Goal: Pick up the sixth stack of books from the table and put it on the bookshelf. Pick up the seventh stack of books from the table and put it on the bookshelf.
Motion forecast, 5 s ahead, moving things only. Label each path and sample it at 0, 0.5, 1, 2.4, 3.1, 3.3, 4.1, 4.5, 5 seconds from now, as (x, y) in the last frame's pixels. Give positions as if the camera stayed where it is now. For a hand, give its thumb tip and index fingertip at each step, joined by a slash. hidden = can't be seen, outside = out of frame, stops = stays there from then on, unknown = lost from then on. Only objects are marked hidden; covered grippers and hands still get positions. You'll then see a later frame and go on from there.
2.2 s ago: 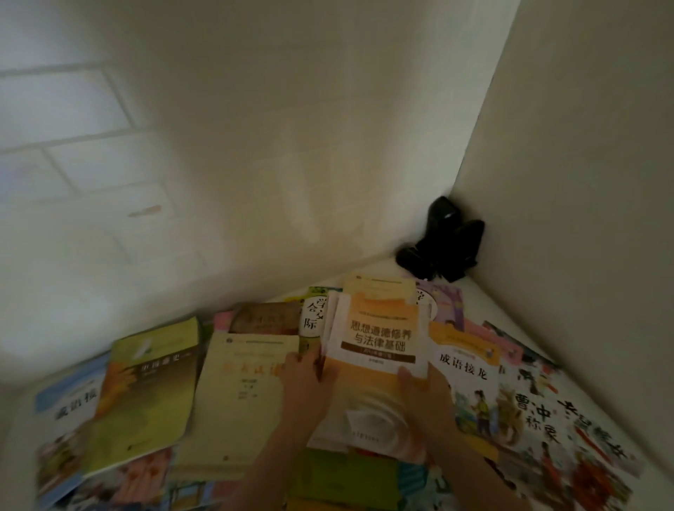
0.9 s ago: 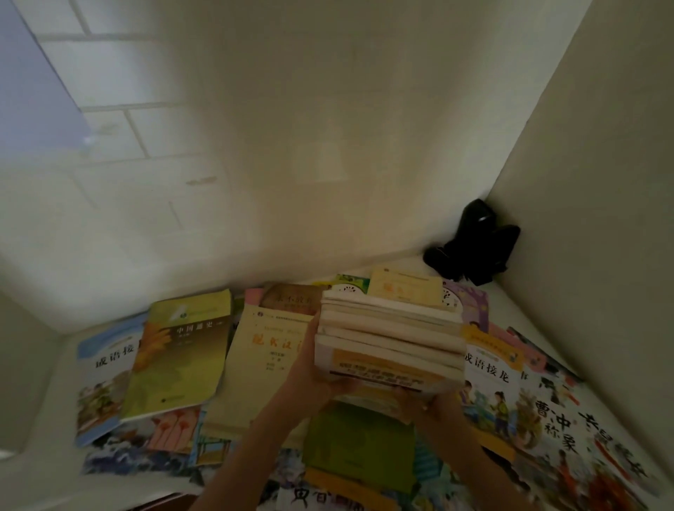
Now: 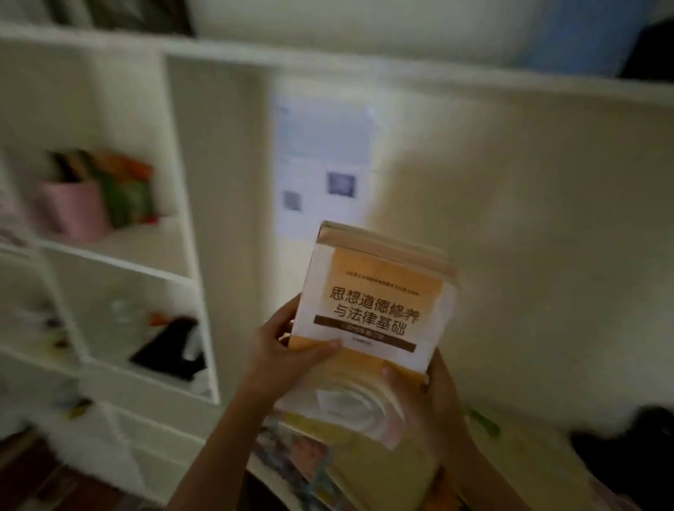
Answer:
stack of books with orange and white cover: (369, 332) outside outside outside outside outside hidden hidden hidden
left hand: (338, 347)/(316, 302) outside outside (119, 17)/outside (123, 26)/outside (112, 9)/outside (315, 398)/(303, 378) (316, 398)/(297, 396) (325, 369)/(314, 375)
right hand: (381, 371)/(398, 332) outside outside outside outside outside (387, 450)/(397, 438) (358, 465)/(402, 441) (358, 463)/(404, 441)

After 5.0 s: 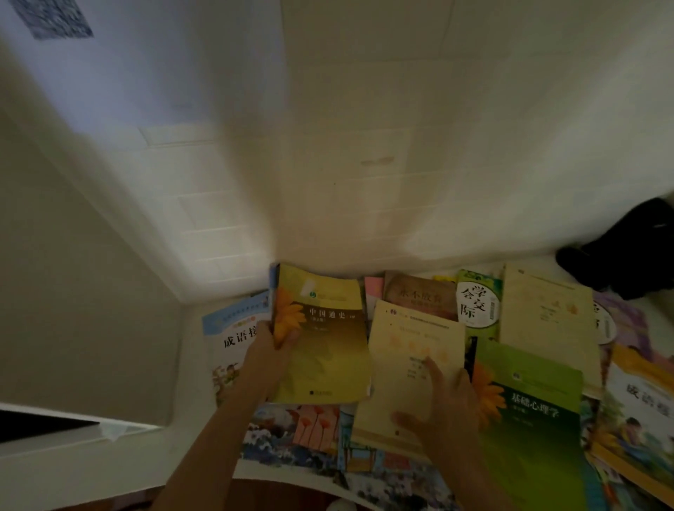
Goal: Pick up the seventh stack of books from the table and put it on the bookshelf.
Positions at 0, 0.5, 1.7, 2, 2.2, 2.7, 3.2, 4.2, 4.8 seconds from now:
stack of books with olive-green flower cover: (320, 337) (411, 390) (545, 445) (531, 444) (562, 439) (577, 333) (582, 337) (580, 405) (616, 409)
left hand: (302, 321)/(290, 331) (389, 369)/(380, 357) (542, 413)/(498, 401) (526, 417)/(466, 379) (545, 402)/(522, 377) (577, 304)/(514, 297) (563, 317)/(524, 296) (540, 441)/(483, 362) (493, 408)/(419, 311)
right hand: (388, 408)/(428, 354) (465, 374)/(459, 366) (579, 434)/(583, 427) (548, 445)/(577, 434) (572, 433)/(585, 425) (584, 328)/(589, 323) (591, 336)/(582, 330) (562, 462)/(584, 414) (622, 444)/(622, 342)

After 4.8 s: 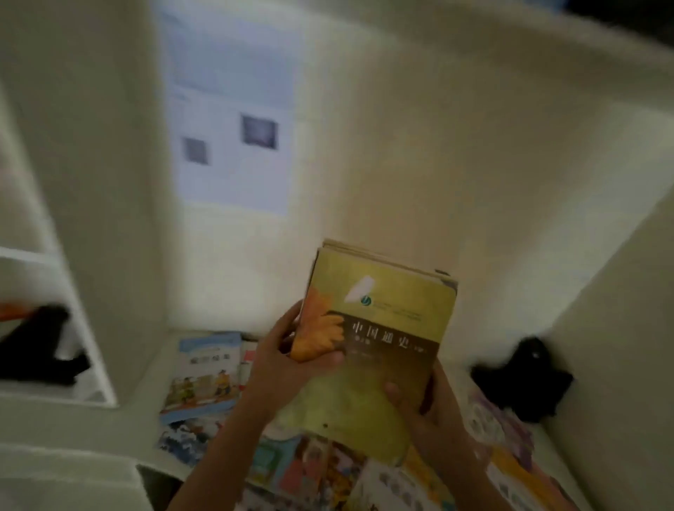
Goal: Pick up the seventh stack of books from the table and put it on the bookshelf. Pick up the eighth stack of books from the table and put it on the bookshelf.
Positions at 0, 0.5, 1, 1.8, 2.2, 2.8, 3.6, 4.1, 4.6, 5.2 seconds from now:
stack of books with olive-green flower cover: (369, 348) hidden hidden outside outside outside outside hidden hidden hidden
right hand: (384, 387)/(403, 345) outside outside outside outside outside outside (445, 509)/outside outside outside

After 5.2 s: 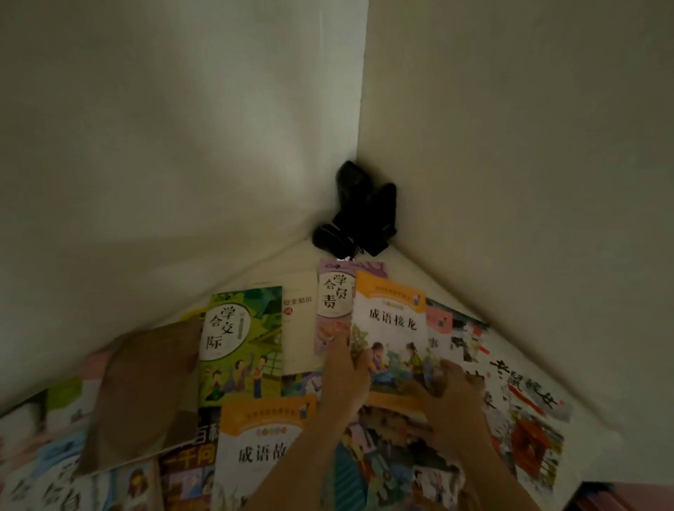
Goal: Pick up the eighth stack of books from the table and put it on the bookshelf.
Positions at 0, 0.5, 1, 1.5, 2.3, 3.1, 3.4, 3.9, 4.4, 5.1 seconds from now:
stack of books with brown portrait cover: (144, 393) (144, 393) (158, 385) (140, 374) (225, 333) (267, 485) (365, 409) (422, 360) (325, 328) (325, 436)
left hand: (368, 345)/(371, 318) (345, 326)/(321, 316) (150, 377)/(114, 374) (107, 390)/(102, 369) (213, 337)/(204, 332) (249, 495)/(228, 475) (357, 415)/(337, 392) (421, 368)/(390, 339) (309, 371)/(279, 318) (322, 451)/(286, 439)
right hand: (407, 379)/(441, 362) (382, 333)/(397, 346) (344, 315)/(356, 338) (272, 352)/(279, 365) (241, 317)/(258, 324) (288, 475)/(298, 453) (384, 404)/(412, 376) (430, 368)/(443, 352) (355, 355)/(391, 293) (327, 426)/(332, 402)

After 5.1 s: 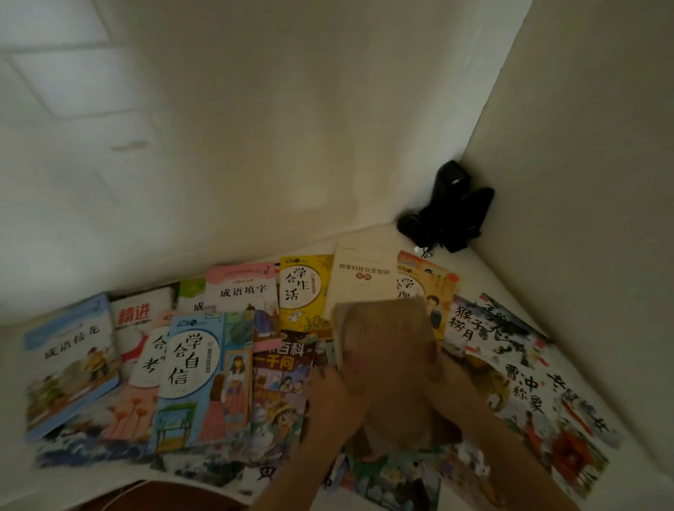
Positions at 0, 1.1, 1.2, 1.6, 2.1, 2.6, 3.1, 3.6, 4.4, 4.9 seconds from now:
stack of books with brown portrait cover: (392, 374) (205, 372) (210, 372) (192, 335) (199, 321) outside hidden hidden hidden hidden
left hand: (392, 380)/(355, 370) (202, 370)/(171, 359) (204, 368)/(176, 355) (172, 344)/(105, 293) (171, 362)/(146, 314) outside unknown
right hand: (398, 365)/(402, 351) (199, 370)/(214, 348) (208, 371)/(221, 345) (194, 339)/(229, 304) (195, 353)/(221, 312) (36, 324)/(31, 267) unknown

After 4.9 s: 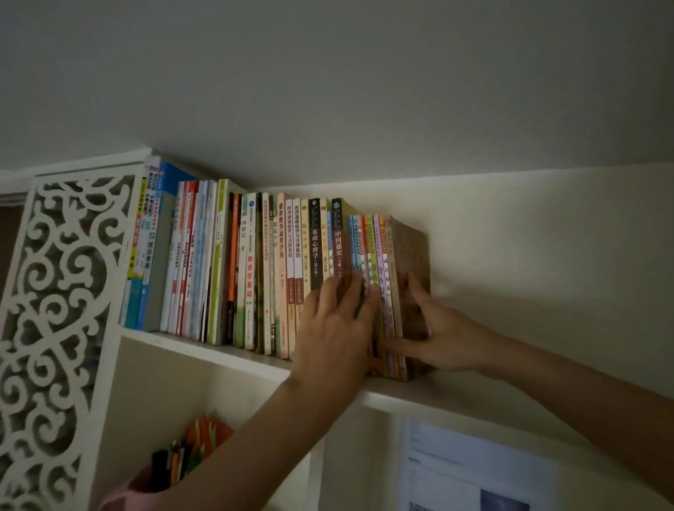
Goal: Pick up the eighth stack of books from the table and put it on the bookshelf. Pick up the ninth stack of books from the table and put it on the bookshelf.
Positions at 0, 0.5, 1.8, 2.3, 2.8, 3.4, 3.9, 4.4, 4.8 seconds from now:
left hand: (379, 373)/(365, 296) (392, 369)/(377, 284) outside outside outside outside outside unknown
right hand: (375, 342)/(405, 265) (379, 319)/(402, 255) outside outside outside unknown

